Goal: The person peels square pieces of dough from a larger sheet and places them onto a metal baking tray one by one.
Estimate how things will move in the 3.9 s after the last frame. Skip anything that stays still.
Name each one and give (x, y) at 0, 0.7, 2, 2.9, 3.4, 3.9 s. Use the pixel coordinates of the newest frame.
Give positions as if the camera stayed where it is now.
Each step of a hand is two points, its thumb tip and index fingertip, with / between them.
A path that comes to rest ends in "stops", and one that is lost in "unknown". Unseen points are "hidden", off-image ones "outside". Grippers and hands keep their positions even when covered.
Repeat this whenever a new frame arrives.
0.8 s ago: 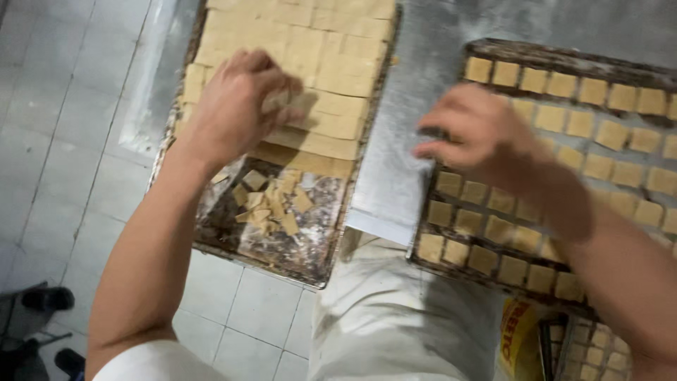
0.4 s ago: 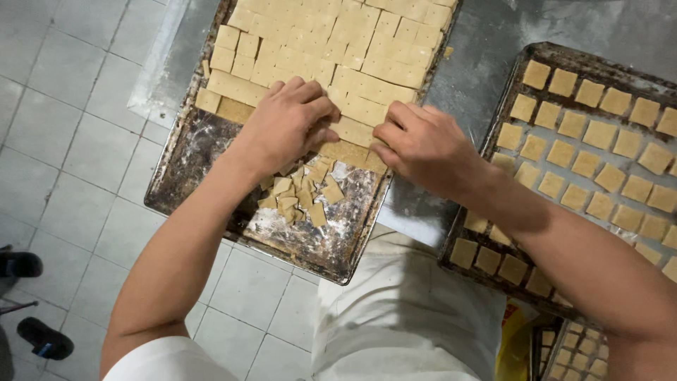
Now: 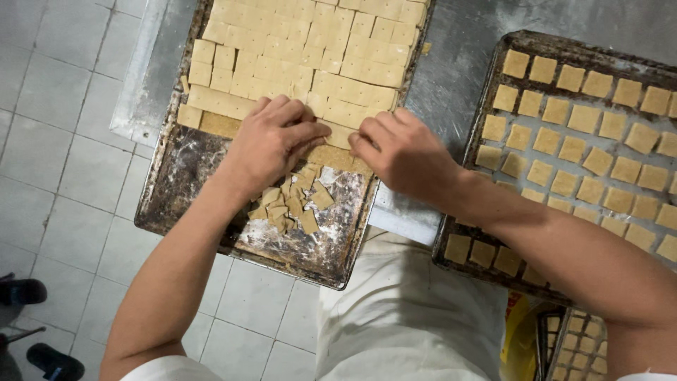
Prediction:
flat yellow dough piece: (324, 131) (536, 115) outside hidden hidden hidden
flat yellow dough piece: (347, 139) (627, 111) outside outside hidden hidden
small dough square: (189, 116) (189, 116) hidden hidden (203, 123) hidden
left hand: (322, 143)/(326, 132) (539, 101)/(532, 97) outside outside (246, 119)/(234, 100) (330, 161)/(326, 158)
right hand: (363, 150)/(360, 141) outside outside outside unknown

